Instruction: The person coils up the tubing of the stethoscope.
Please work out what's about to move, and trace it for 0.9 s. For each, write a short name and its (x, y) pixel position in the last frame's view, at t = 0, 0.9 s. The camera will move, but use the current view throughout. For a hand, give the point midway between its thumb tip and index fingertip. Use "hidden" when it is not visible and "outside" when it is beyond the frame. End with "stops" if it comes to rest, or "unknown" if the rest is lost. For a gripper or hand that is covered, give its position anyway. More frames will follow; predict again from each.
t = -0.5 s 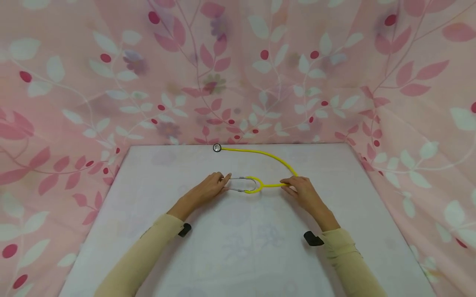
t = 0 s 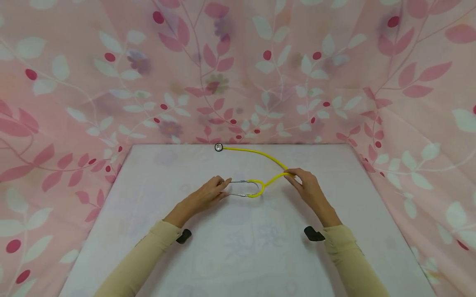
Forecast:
left hand: (228, 190) (239, 187)
right hand: (284, 176) (239, 177)

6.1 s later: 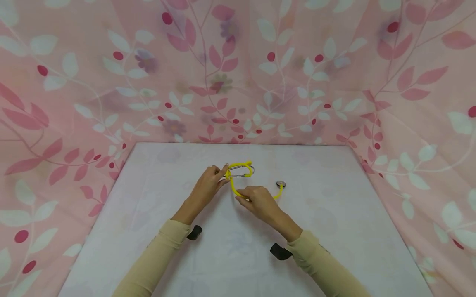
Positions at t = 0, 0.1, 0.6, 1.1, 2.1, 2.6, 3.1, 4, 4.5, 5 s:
yellow stethoscope: (239, 175) (239, 176) (240, 183) (248, 185) (251, 183) (242, 169) (240, 170) (248, 186) (252, 193) (250, 181)
left hand: (227, 175) (228, 176) (235, 185) (240, 191) (239, 188) (233, 173) (230, 171) (238, 190) (242, 197) (239, 185)
right hand: (234, 197) (235, 196) (238, 185) (243, 177) (249, 180) (242, 186) (238, 193) (243, 178) (250, 181) (252, 184)

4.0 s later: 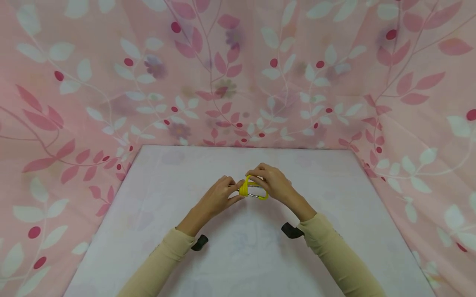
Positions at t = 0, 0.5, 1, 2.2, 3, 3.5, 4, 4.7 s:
yellow stethoscope: (251, 187) (255, 194) (253, 182) (243, 178) (245, 180) (245, 182) (247, 182) (249, 179)
left hand: (242, 191) (245, 197) (242, 186) (233, 180) (238, 183) stops
right hand: (247, 179) (253, 183) (255, 185) (242, 196) (247, 191) (248, 191) (255, 190) (255, 183)

